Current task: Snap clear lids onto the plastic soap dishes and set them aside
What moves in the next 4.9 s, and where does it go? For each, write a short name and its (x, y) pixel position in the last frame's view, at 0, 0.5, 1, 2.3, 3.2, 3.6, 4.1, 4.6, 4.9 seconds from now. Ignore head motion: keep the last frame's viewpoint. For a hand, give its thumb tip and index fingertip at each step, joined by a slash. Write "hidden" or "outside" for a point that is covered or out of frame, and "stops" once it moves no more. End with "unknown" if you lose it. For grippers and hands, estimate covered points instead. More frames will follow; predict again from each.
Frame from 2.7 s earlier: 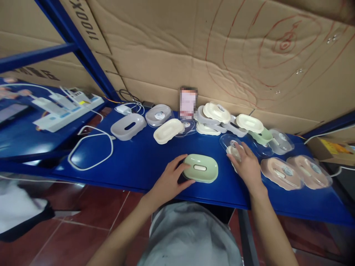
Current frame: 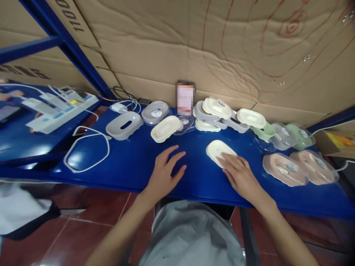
cream soap dish base: (221, 154) (206, 161) (208, 167) hidden hidden hidden hidden hidden hidden
lilac slotted soap dish: (124, 125) (124, 125) (124, 124) (205, 164) (210, 166) (210, 165) (212, 163) (211, 162) (203, 165)
clear lid with sticker: (185, 123) (185, 123) (185, 123) (185, 123) (210, 160) (213, 161) (213, 161) (213, 160) (204, 162)
cream soap dish base: (166, 129) (166, 132) (164, 133) (148, 141) stops
left hand: (181, 163)/(183, 152) (161, 148)/(163, 142) (126, 134)/(124, 128) (150, 154)/(144, 146) (202, 172)/(205, 165) (204, 176)/(212, 164) (199, 172)/(207, 159) (201, 172)/(208, 158) (192, 175)/(198, 162)
right hand: (224, 169)/(216, 159) (216, 178)/(209, 169) (216, 181)/(209, 173) (214, 178)/(210, 168) (216, 178)/(222, 159) (217, 178)/(222, 163) (220, 176)/(220, 163) (221, 175)/(219, 161) (216, 178)/(213, 163)

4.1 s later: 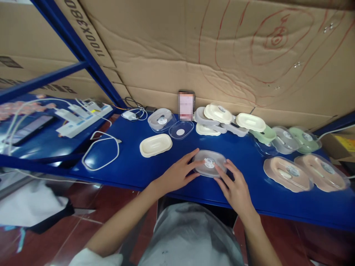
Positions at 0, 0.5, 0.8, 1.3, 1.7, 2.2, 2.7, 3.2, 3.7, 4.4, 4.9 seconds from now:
lilac slotted soap dish: (210, 165) (209, 165) (200, 167) (155, 166) (120, 167) (104, 158) (109, 155) stops
clear lid with sticker: (210, 163) (210, 162) (202, 164) (163, 163) (128, 165) (110, 153) stops
cream soap dish base: (156, 145) (156, 145) (156, 145) (156, 145) (156, 145) (156, 145) (154, 142) (181, 169) (205, 165) hidden hidden
lilac slotted soap dish: (237, 129) (237, 129) (237, 129) (237, 129) (237, 129) (237, 129) (237, 129) (233, 129) (234, 132) (199, 160) (196, 165)
clear lid with sticker: (181, 130) (181, 130) (181, 130) (180, 130) (195, 154) (212, 155) (210, 144) stops
left hand: (198, 173)/(205, 162) (199, 173)/(206, 160) (191, 176)/(197, 164) (154, 178)/(155, 165) (125, 181)/(120, 169) (114, 168)/(102, 158) (162, 158)/(167, 151) (179, 185)/(189, 182) (206, 180)/(214, 179) (191, 176)/(193, 159) (189, 177)/(189, 163)
right hand: (219, 178)/(216, 165) (219, 178)/(216, 163) (215, 180)/(210, 165) (186, 144)/(181, 138) (201, 167)/(196, 165) (215, 170)/(209, 167) (227, 157)/(223, 146) (238, 135)/(238, 126) (240, 134)/(238, 132) (210, 175)/(202, 170) (207, 179)/(199, 171)

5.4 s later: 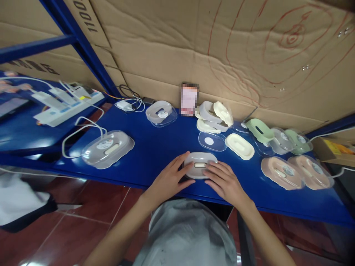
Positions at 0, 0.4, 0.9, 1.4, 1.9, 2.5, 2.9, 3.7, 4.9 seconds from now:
lilac slotted soap dish: (200, 165) (201, 166) (202, 167) (201, 168) (173, 158) (160, 142) (160, 142) (159, 144) (155, 139)
clear lid with sticker: (212, 141) (214, 141) (202, 152) (200, 165) (171, 156) (160, 139) (160, 139) (158, 142) (152, 136)
lilac slotted soap dish: (159, 112) (159, 112) (159, 112) (159, 112) (159, 112) (159, 112) (166, 114) (165, 115) (188, 133)
clear lid with sticker: (163, 115) (163, 115) (163, 115) (163, 115) (163, 115) (163, 115) (164, 118) (169, 119) (214, 157)
left hand: (193, 179)/(196, 164) (190, 178)/(194, 160) (191, 180)/(196, 160) (190, 178)/(195, 163) (170, 171)/(166, 156) (166, 125)/(161, 112) (167, 124)/(165, 110) (165, 145)/(166, 135) (186, 146)/(190, 145)
right hand: (211, 180)/(203, 171) (223, 152)/(221, 151) (221, 154)/(216, 149) (209, 176)/(206, 158) (202, 180)/(203, 157) (204, 177)/(200, 163) (205, 177)/(201, 163) (176, 140)/(167, 120) (211, 169)/(208, 149)

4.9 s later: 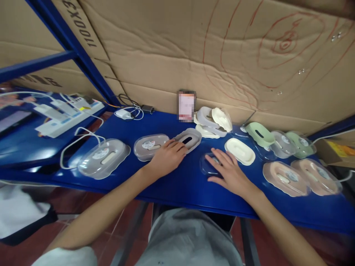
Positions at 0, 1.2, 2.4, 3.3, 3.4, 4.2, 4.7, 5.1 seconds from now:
lilac slotted soap dish: (104, 158) (104, 158) (104, 158) (104, 158) (104, 158) (115, 153) (128, 143) (128, 143)
clear lid with sticker: (101, 154) (101, 154) (101, 154) (101, 154) (101, 154) (113, 149) (126, 139) (126, 139)
lilac slotted soap dish: (186, 140) (185, 176) (193, 178) (192, 180) (195, 179) (157, 165) (166, 141) (166, 141)
clear lid with sticker: (213, 164) (228, 171) (228, 165) (191, 177) (195, 176) (158, 161) (165, 137) (165, 137)
cream soap dish base: (240, 151) (198, 191) hidden hidden hidden hidden hidden hidden
cream soap dish base: (222, 119) (222, 119) (222, 119) (222, 119) (222, 119) (222, 119) (222, 119) (224, 142)
clear lid with sticker: hidden (228, 141) (228, 141) (228, 141) (228, 141) (228, 141) (229, 142) (240, 153)
left hand: (185, 153)/(188, 152) (179, 191)/(183, 184) (186, 194)/(188, 176) (191, 195)/(184, 167) (192, 196)/(184, 168) (117, 160)/(113, 151) (165, 174)/(169, 162) (216, 165)/(218, 150)
right hand: (210, 176)/(207, 156) (212, 202)/(203, 192) (224, 175)/(228, 159) (192, 196)/(185, 182) (193, 195)/(187, 181) (161, 176)/(151, 164) (220, 155)/(225, 137) (234, 163)/(238, 149)

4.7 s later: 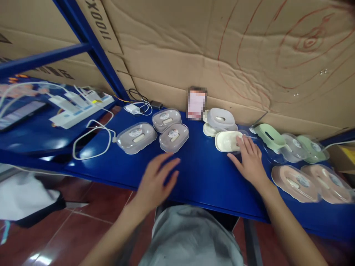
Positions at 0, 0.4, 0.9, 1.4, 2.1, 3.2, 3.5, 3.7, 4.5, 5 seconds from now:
cream soap dish base: (229, 141) (234, 142) (200, 162) (203, 178) hidden hidden hidden hidden hidden hidden
lilac slotted soap dish: (221, 118) (221, 118) (223, 119) (217, 147) (204, 176) (201, 178) (201, 178) (200, 177) (145, 165) (146, 164)
clear lid with sticker: (239, 143) (248, 154) (250, 148) (250, 148) (250, 148) (200, 174) (200, 175) (200, 173) (141, 160) (142, 160)
cream soap dish base: (210, 131) (210, 131) (210, 131) (210, 131) (210, 131) (210, 131) (210, 131) (210, 131) (210, 131) (208, 159)
lilac slotted soap dish: hidden hidden hidden (226, 132) (226, 132) (226, 132) (226, 132) (226, 132) (224, 133) (225, 156)
left hand: (174, 170)/(179, 159) (224, 165)/(227, 150) (193, 181)/(193, 173) (184, 189)/(190, 184) (194, 195)/(196, 183) (195, 194)/(192, 167) (195, 194)/(194, 169) (196, 193)/(194, 168) (146, 180)/(135, 163) (201, 183)/(207, 167)
right hand: (228, 155)/(234, 137) (242, 164)/(247, 150) (232, 145)/(232, 132) (222, 160)/(217, 152) (230, 168)/(223, 155) (199, 194)/(198, 173) (201, 192)/(194, 178) (201, 191)/(195, 175) (224, 139)/(224, 133) (231, 171)/(227, 162)

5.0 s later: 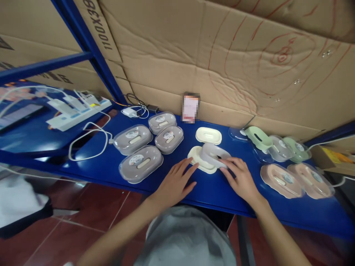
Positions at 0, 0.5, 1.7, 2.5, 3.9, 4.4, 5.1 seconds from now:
lilac slotted soap dish: (216, 156) (196, 162) (199, 175) (195, 176) (139, 136) stops
clear lid with sticker: (239, 134) (239, 134) (200, 172) (199, 173) (142, 129) stops
cream soap dish base: (209, 135) (209, 135) (209, 135) (209, 135) (199, 166) (192, 174) hidden
green slotted soap dish: (258, 139) (258, 139) (258, 139) (258, 139) (251, 138) (194, 160) (196, 162)
left hand: (193, 182)/(199, 166) (188, 173)/(193, 159) (193, 189)/(188, 160) (189, 188)/(188, 165) (191, 180)/(189, 176) (190, 176)/(191, 158) (189, 175)/(193, 158)
right hand: (222, 169)/(218, 161) (204, 175)/(197, 167) (200, 180)/(202, 164) (206, 190)/(208, 171) (248, 142)/(247, 139) (203, 173)/(195, 169) (203, 173)/(194, 169)

